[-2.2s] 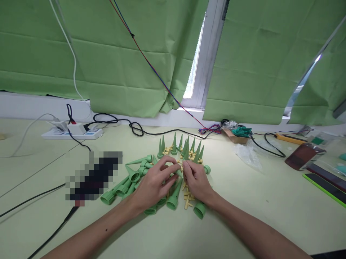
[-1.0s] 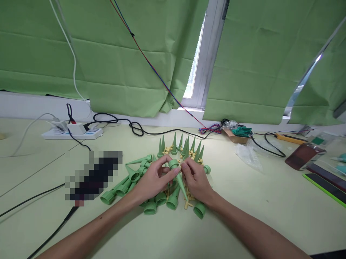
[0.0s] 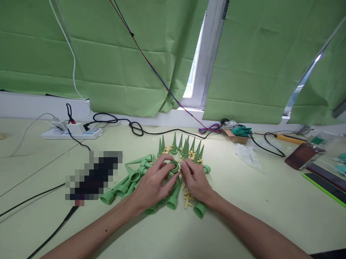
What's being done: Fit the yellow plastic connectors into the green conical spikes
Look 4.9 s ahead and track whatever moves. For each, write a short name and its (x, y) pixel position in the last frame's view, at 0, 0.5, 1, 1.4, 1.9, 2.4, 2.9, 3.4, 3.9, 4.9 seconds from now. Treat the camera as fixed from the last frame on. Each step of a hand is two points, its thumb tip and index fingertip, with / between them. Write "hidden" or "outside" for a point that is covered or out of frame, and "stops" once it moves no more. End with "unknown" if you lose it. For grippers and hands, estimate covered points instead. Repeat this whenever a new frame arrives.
left hand: (175, 174)/(176, 174) (175, 176)/(178, 176) (174, 176)/(179, 177) (176, 178)/(180, 171) (171, 164)/(168, 173) (177, 167)/(168, 176) (177, 172)/(174, 174) (175, 174)/(181, 168) (170, 166)/(172, 154) (179, 168)/(174, 163)

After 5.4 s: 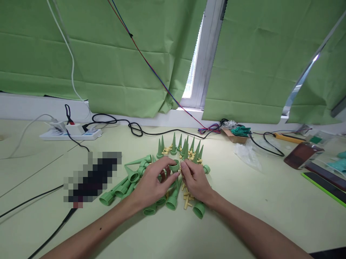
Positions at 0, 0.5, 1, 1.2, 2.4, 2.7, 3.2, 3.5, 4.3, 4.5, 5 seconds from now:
left hand: (177, 172)/(177, 168) (175, 174)/(177, 175) (173, 176)/(179, 175) (173, 176)/(178, 176) (170, 166)/(170, 161) (173, 168)/(174, 162) (176, 174)/(175, 162) (176, 176)/(173, 164) (174, 176)/(181, 172) (175, 177)/(183, 171) (170, 162)/(172, 158)

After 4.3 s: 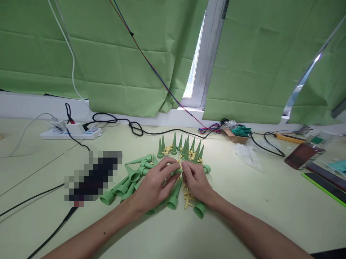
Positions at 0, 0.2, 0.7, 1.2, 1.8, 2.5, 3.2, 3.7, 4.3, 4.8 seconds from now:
left hand: (175, 175)/(182, 171) (175, 177)/(184, 171) (171, 161)/(172, 157) (178, 164)/(174, 168) (182, 168)/(176, 172) (182, 171)/(178, 171) (178, 177)/(177, 179) (176, 181)/(179, 184) (172, 180)/(177, 185) (172, 179)/(180, 180)

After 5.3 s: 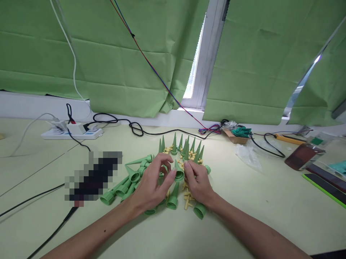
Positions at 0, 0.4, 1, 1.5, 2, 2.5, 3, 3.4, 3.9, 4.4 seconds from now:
yellow plastic connector: (182, 165) (182, 165) (180, 167) (180, 168) (179, 169) (180, 170) (181, 172) (182, 174) (182, 174) hidden
left hand: (174, 172)/(174, 164) (175, 174)/(179, 164) (173, 176)/(181, 165) (170, 176)/(183, 166) (169, 176)/(182, 167) (167, 178)/(182, 167) (167, 178)/(181, 167) (167, 178)/(182, 168) (167, 178)/(182, 170) (169, 178)/(183, 167)
right hand: (185, 164)/(191, 177) (185, 164)/(190, 177) (183, 165)/(187, 178) (182, 166)/(186, 179) (181, 167)/(187, 180) (182, 166)/(186, 181) (181, 165)/(186, 183) (179, 168)/(190, 182) (179, 169)/(191, 182) (179, 169)/(188, 181)

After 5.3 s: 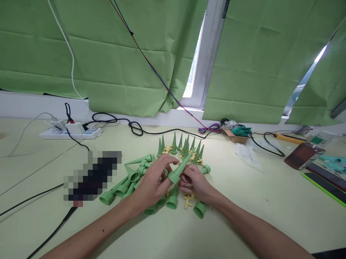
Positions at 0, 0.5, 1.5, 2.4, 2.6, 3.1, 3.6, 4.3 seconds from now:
green conical spike: (179, 170) (184, 178) (185, 183) (178, 175) (177, 175) (177, 171) (178, 173) (182, 174)
yellow plastic connector: hidden hidden (182, 176) (181, 167) (181, 167) (182, 168) hidden hidden
left hand: (166, 175)/(179, 166) (168, 174)/(181, 168) (176, 174)/(180, 167) (179, 168)/(176, 164) (180, 169)/(176, 164) (180, 172)/(181, 169) (177, 180)/(184, 178) (174, 179)/(184, 178)
right hand: (178, 168)/(188, 181) (177, 175)/(191, 182) (179, 169)/(188, 183) (182, 159)/(183, 175) (181, 161)/(184, 177) (181, 161)/(186, 178) (180, 164)/(190, 180) (184, 161)/(193, 177)

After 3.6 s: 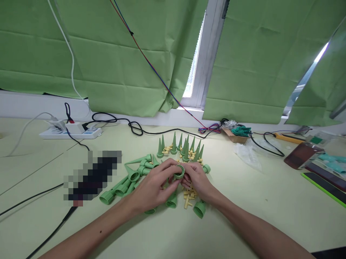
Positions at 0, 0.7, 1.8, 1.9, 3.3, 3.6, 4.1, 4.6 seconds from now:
green conical spike: (178, 173) (182, 173) (176, 168) (176, 167) (181, 164) (179, 171) (178, 171) (176, 167)
left hand: (177, 179)/(184, 177) (174, 179)/(184, 178) (176, 174)/(180, 162) (177, 175)/(181, 163) (174, 165)/(176, 156) (177, 166)/(177, 156) (177, 171)/(177, 159) (176, 174)/(179, 165)
right hand: (180, 163)/(190, 180) (184, 160)/(193, 177) (182, 162)/(185, 176) (182, 162)/(185, 176) (186, 156)/(187, 171) (184, 159)/(185, 172) (183, 160)/(185, 174) (182, 160)/(186, 177)

